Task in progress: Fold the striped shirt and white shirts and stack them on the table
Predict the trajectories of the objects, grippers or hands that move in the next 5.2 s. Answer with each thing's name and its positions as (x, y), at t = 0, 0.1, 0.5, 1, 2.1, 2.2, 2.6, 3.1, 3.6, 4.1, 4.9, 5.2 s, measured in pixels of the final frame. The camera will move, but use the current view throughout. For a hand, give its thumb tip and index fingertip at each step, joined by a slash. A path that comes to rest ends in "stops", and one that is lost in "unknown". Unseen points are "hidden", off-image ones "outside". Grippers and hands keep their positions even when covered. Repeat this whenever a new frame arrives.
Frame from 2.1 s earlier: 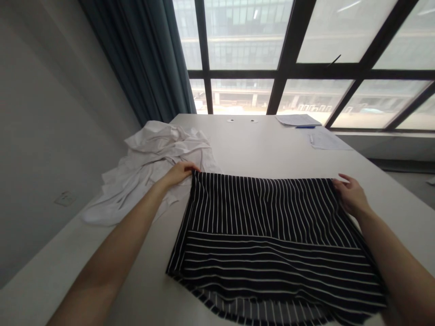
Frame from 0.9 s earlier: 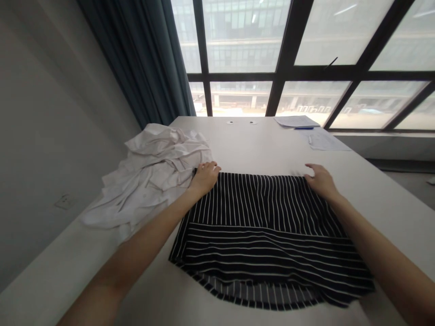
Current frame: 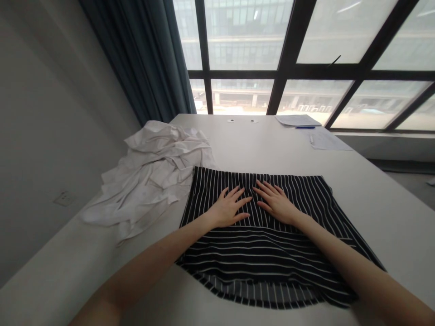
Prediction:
left hand: (250, 214)/(252, 198) (249, 206)/(250, 195) (251, 200)/(254, 185) (250, 200)/(255, 189) (241, 208)/(246, 192) (236, 214)/(241, 197) (241, 287)/(249, 254) (230, 263)/(243, 251) (230, 290)/(236, 267) (239, 263)/(237, 269) (241, 275)/(250, 259) (236, 284)/(246, 247)
right hand: (258, 201)/(252, 189) (261, 195)/(253, 187) (261, 190)/(254, 179) (267, 190)/(257, 183) (270, 197)/(266, 182) (277, 201)/(275, 186) (279, 275)/(263, 250) (290, 271)/(274, 251) (303, 277)/(291, 271) (295, 279)/(271, 257) (283, 274)/(270, 258) (282, 287)/(270, 252)

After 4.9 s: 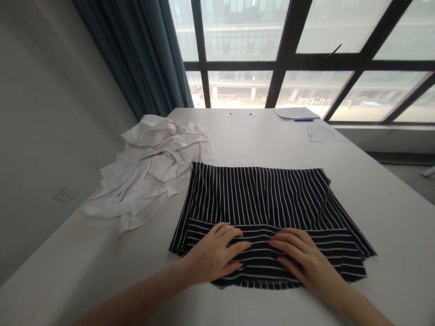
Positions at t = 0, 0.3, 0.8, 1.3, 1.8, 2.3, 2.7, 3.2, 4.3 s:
left hand: (240, 261)/(248, 246) (235, 269)/(244, 236) (215, 238)/(220, 214) (211, 237)/(213, 211) (232, 213)/(238, 195) (213, 191)/(213, 180) (219, 205)/(223, 191) (233, 219)/(237, 201) (248, 272)/(263, 251)
right hand: (280, 259)/(267, 245) (279, 271)/(267, 240) (314, 229)/(309, 211) (328, 223)/(333, 209) (300, 195)/(296, 185) (330, 182)/(327, 182) (324, 182)/(327, 183) (297, 200)/(293, 188) (341, 211)/(346, 217)

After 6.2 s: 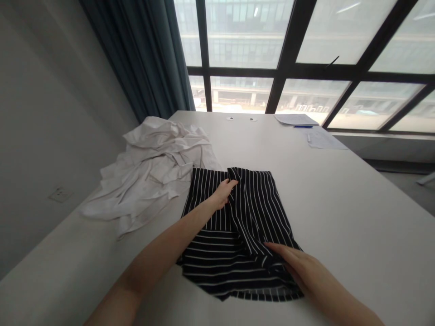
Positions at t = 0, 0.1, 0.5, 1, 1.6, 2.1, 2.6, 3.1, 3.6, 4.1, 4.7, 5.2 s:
black and white striped shirt: (239, 234) (239, 234) (231, 230) (221, 234) (222, 233) (225, 231) (224, 233) (225, 234) (242, 233) stops
left hand: (239, 182)/(240, 182) (241, 184)/(239, 181) (225, 168)/(228, 162) (196, 179)/(198, 177) (196, 171)/(197, 167) (199, 169)/(200, 163) (200, 173)/(203, 166) (223, 194)/(224, 182) (233, 204)/(234, 189) (227, 194)/(228, 181) (229, 206)/(230, 190) (233, 242)/(238, 210)
right hand: (283, 262)/(263, 245) (286, 252)/(268, 239) (275, 236)/(255, 223) (213, 295)/(194, 274) (244, 190)/(236, 183) (249, 167)/(249, 171) (247, 174)/(244, 172) (234, 185)/(229, 177) (244, 191)/(240, 180) (253, 196)/(246, 185) (251, 211)/(245, 199) (260, 265)/(245, 241)

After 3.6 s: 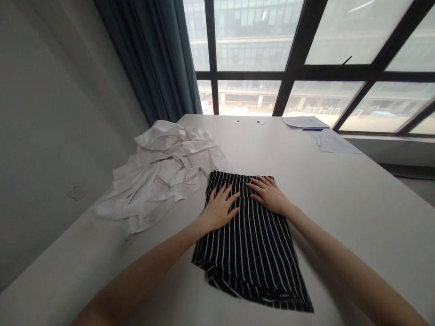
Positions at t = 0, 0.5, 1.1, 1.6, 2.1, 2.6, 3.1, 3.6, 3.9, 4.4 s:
black and white striped shirt: (247, 239) (252, 238) (250, 238) (249, 238) (251, 238) (250, 236) (248, 237) (254, 235) (250, 228) (251, 228)
left hand: (238, 209)/(240, 193) (233, 198)/(234, 185) (235, 211)/(236, 195) (238, 248)/(244, 215) (248, 250)/(256, 240) (280, 312)/(300, 287) (279, 325)/(303, 294) (217, 261)/(247, 267) (193, 226)/(210, 233) (236, 252)/(244, 231)
right hand: (250, 196)/(246, 184) (260, 201)/(253, 190) (257, 217)/(251, 204) (266, 275)/(250, 248) (279, 225)/(265, 219) (260, 194)/(253, 186) (256, 187)/(251, 179) (293, 214)/(295, 205) (295, 238)/(307, 239) (255, 240)/(248, 220)

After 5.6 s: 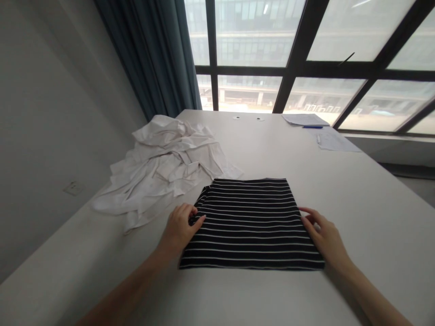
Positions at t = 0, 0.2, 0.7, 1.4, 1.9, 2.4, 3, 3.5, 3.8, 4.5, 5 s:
black and white striped shirt: (250, 223) (250, 222) (250, 222) (250, 222) (250, 222) (250, 214) stops
left hand: (203, 215)/(197, 217) (201, 211)/(197, 218) (197, 213)/(193, 219) (210, 229)/(218, 224) (218, 244)/(230, 226) (213, 227)/(212, 208) (194, 245)/(186, 246) (187, 248)/(183, 250) (181, 248)/(176, 248) (189, 230)/(182, 238) (217, 177)/(217, 175)
right hand: (302, 216)/(297, 210) (302, 216)/(300, 205) (299, 218)/(297, 208) (302, 227)/(293, 215) (277, 243)/(269, 224) (294, 223)/(291, 211) (307, 231)/(310, 231) (305, 232)/(310, 228) (305, 234)/(310, 233) (303, 222)/(303, 220) (287, 185)/(287, 179)

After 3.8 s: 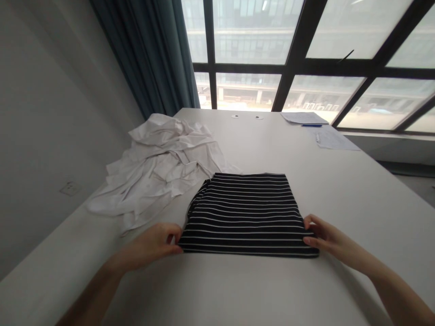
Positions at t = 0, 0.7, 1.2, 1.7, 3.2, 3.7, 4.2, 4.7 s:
left hand: (179, 249)/(173, 250) (187, 232)/(180, 239) (215, 177)/(215, 175) (218, 173)/(220, 174) (241, 210)/(240, 190) (227, 219)/(232, 209) (237, 236)/(242, 213) (221, 239)/(227, 213)
right hand: (304, 234)/(309, 233) (302, 222)/(302, 220) (286, 185)/(286, 178) (283, 176)/(282, 169) (269, 199)/(268, 184) (270, 207)/(267, 191) (262, 224)/(258, 202) (274, 227)/(268, 205)

